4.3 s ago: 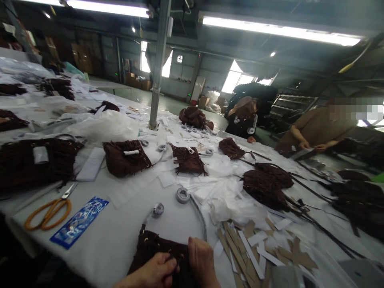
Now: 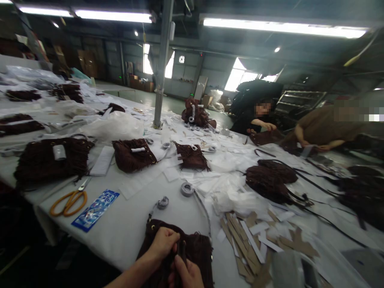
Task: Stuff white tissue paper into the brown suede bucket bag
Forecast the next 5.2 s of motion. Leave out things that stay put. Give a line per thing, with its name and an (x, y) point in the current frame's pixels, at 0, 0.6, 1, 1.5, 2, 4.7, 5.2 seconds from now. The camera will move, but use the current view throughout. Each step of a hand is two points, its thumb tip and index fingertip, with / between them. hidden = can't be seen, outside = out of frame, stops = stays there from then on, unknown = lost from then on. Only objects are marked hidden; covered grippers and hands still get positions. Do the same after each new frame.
brown suede bucket bag: (179, 256) (176, 266) (175, 267) (170, 261) (168, 263) hidden hidden
left hand: (186, 235)/(176, 246) (187, 255)/(180, 264) (180, 244)/(182, 255) (181, 259)/(179, 273) (180, 270)/(172, 287) unknown
right hand: (178, 255)/(172, 269) (168, 274)/(166, 274) (188, 281)/(180, 279) (182, 243)/(182, 235) (180, 237)/(177, 237) unknown

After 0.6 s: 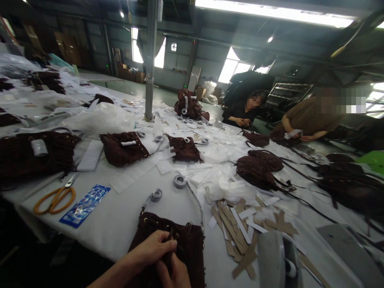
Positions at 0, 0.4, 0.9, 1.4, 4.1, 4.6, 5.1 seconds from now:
white tissue paper sheet: hidden hidden hidden hidden (164, 170) (168, 174) (172, 177)
left hand: (178, 240)/(172, 249) (172, 231)/(174, 241) (173, 245)/(171, 257) (172, 254)/(165, 270) unknown
right hand: (160, 259)/(159, 259) (180, 263)/(172, 262) (174, 230)/(174, 223) (172, 224)/(169, 225) unknown

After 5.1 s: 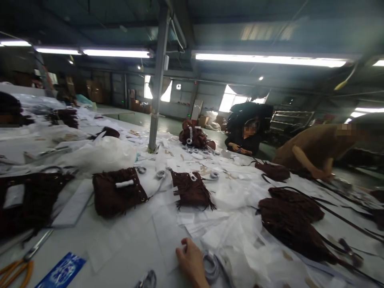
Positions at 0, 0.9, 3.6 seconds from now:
white tissue paper sheet: (171, 238) outside hidden
right hand: (180, 247)/(179, 246) (165, 287)/outside unknown

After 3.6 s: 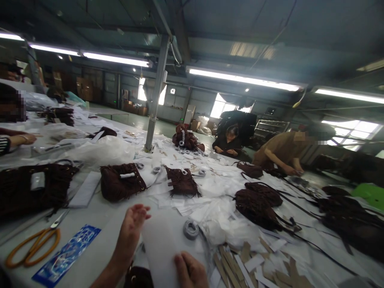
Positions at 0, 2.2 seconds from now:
left hand: (148, 210)/(147, 207) (153, 264)/(158, 275)

